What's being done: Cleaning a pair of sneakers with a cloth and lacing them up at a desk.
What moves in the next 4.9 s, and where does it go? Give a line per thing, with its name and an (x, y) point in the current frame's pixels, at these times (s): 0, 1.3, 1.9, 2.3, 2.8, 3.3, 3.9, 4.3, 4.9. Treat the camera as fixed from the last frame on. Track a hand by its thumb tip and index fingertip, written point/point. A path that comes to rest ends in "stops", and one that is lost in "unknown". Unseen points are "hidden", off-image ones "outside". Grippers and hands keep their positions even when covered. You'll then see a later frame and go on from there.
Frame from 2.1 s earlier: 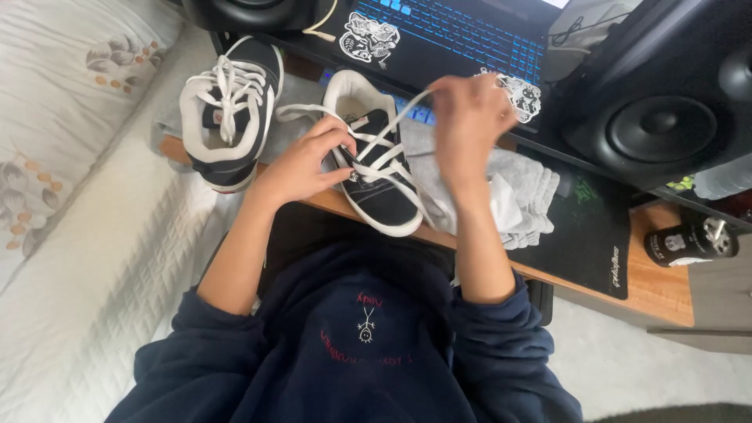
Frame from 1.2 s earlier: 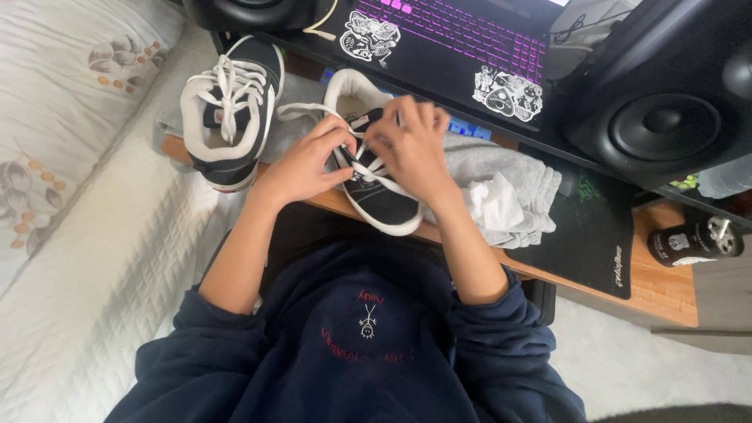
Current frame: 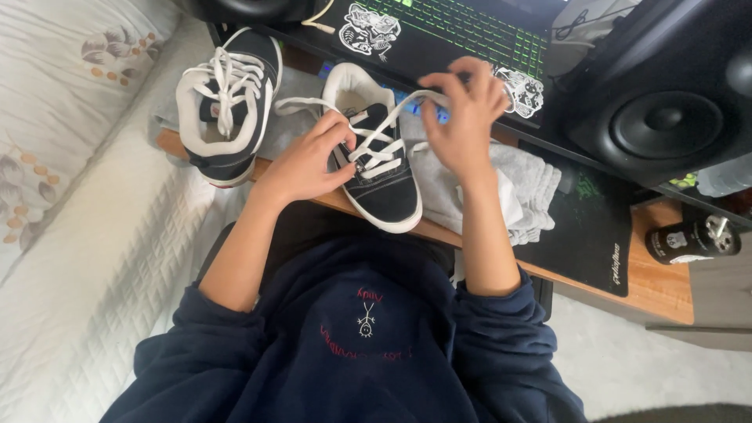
white shoelace: (377, 134) (383, 143) (384, 145) (390, 147) (384, 148) (387, 146) (409, 146) (413, 144) (401, 205)
left hand: (354, 166)/(348, 153) (366, 165)/(367, 159) (368, 158)/(366, 168) (374, 154)/(372, 157) (361, 153)/(355, 154) (367, 164)/(368, 148) (396, 167)/(397, 143) (365, 143)/(357, 150) (364, 137)/(346, 157)
right hand: (429, 101)/(423, 84) (391, 145)/(394, 132) (399, 140)/(400, 132) (404, 150)/(401, 135) (401, 145)/(399, 137) (402, 146)/(406, 139) (471, 143)/(465, 132) (589, 110)/(559, 111) (524, 134)/(516, 166)

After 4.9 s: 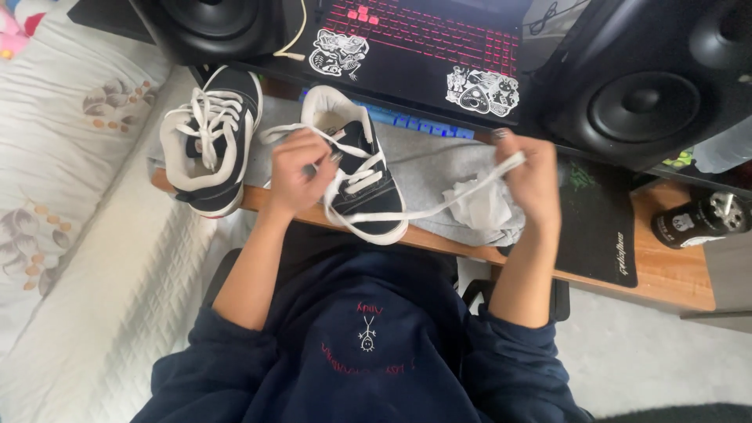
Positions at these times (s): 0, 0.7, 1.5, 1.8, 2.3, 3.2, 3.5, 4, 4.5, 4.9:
white shoelace: (388, 216) (398, 184) (387, 171) (388, 171) (390, 174) (376, 154) (372, 166) (374, 159) stops
left hand: (336, 155)/(324, 176) (371, 140)/(360, 146) (365, 135)/(359, 143) (362, 134)/(358, 140) (361, 147)/(359, 140) (333, 135)/(333, 139) (351, 138)/(348, 136) (351, 142)/(348, 144) (278, 116)/(284, 119) (348, 143)/(340, 120)
right hand: (500, 133)/(496, 165) (381, 141)/(384, 132) (369, 145)/(373, 136) (371, 140)/(371, 130) (371, 141)/(375, 135) (397, 142)/(381, 141) (385, 151)/(382, 135) (400, 138)/(396, 121) (432, 129)/(403, 124) (434, 133)/(398, 127)

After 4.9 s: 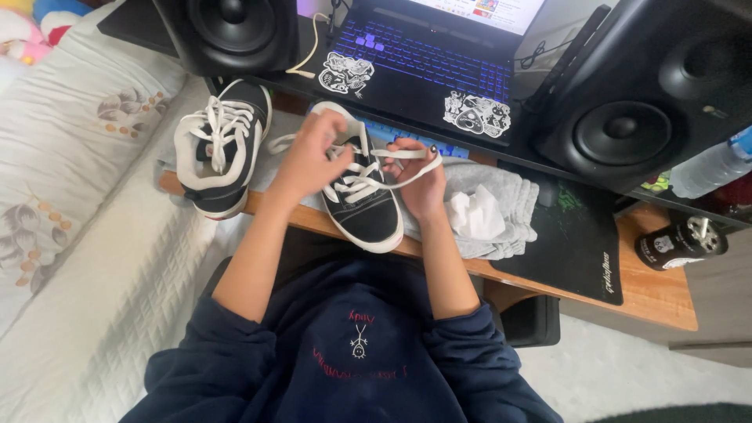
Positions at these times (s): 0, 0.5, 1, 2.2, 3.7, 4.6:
left hand: (352, 150)/(346, 128) (356, 148)/(336, 149) (338, 148)/(325, 150) (345, 154)/(336, 129) (313, 143)/(310, 151) (330, 135)/(342, 126)
right hand: (433, 147)/(399, 140) (424, 147)/(399, 140) (411, 145)/(390, 144) (394, 149)/(387, 139) (375, 156)/(375, 150) (423, 156)/(419, 169)

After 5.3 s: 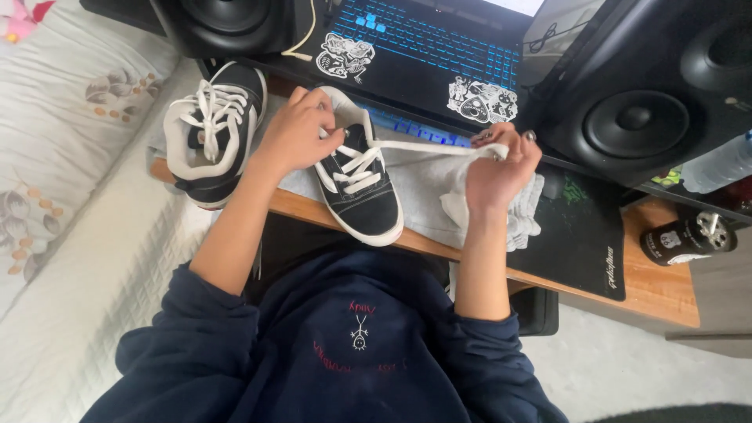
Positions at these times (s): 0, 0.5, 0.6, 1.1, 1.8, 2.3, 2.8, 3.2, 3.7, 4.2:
white shoelace: (374, 149) (364, 154) (365, 154) (360, 164) (360, 165) (364, 155) (354, 163) (332, 176) stops
left hand: (342, 136)/(327, 141) (351, 116)/(327, 135) (356, 118)/(328, 139) (342, 163)/(317, 180) (313, 175)/(308, 198) (282, 162)/(289, 168) (288, 156)/(310, 149) (310, 163)/(318, 156) (322, 164)/(312, 151) (328, 158)/(334, 134)
right hand: (528, 136)/(501, 157) (436, 143)/(453, 118) (398, 159)/(404, 129) (378, 162)/(376, 167) (396, 163)/(393, 181) (456, 153)/(447, 173) (403, 144)/(401, 132) (349, 161)/(344, 153) (342, 160)/(338, 155) (344, 155)/(344, 154)

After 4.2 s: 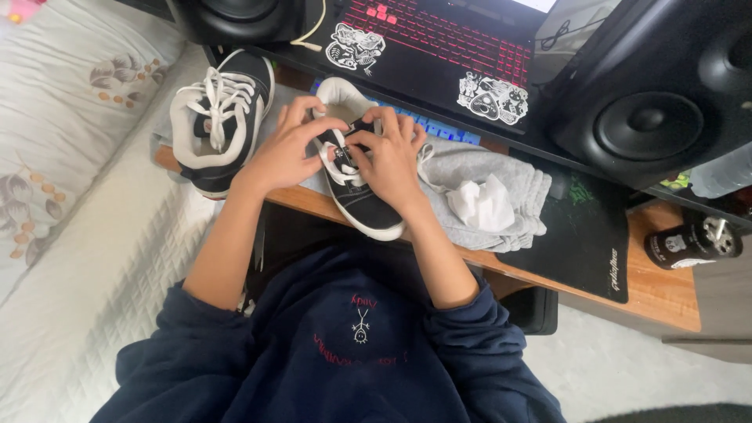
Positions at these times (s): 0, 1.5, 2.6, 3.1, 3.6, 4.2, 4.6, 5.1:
white shoelace: (341, 169) (356, 149) (357, 150) (373, 144) (378, 140) (385, 145) (386, 145) (396, 169)
left hand: (335, 151)/(342, 126) (315, 131)/(336, 129) (335, 155)/(340, 134) (328, 164)/(339, 128) (333, 158)/(338, 129) (338, 165)/(337, 134) (336, 154)/(334, 134) (359, 129)/(343, 130)
right hand: (351, 149)/(351, 147) (377, 116)/(379, 117) (371, 125)/(371, 125) (409, 134)/(424, 135) (439, 121)/(435, 107) (490, 105)/(458, 114) (488, 100)/(457, 109) (444, 120)/(452, 110)

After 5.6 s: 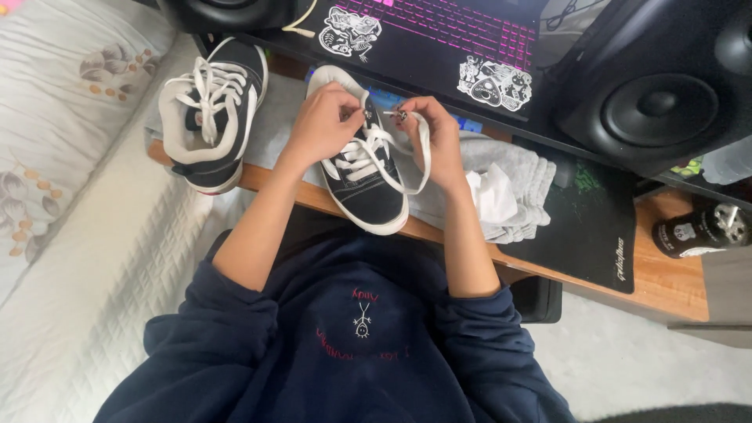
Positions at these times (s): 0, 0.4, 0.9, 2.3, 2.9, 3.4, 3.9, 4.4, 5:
right hand: (402, 114)/(399, 109) (388, 116)/(389, 110) (382, 154)/(380, 155) (392, 111)/(396, 103) (388, 105)/(394, 100) (388, 100)/(393, 96) (384, 103)/(387, 96) (378, 104)/(378, 99) (381, 109)/(381, 99)

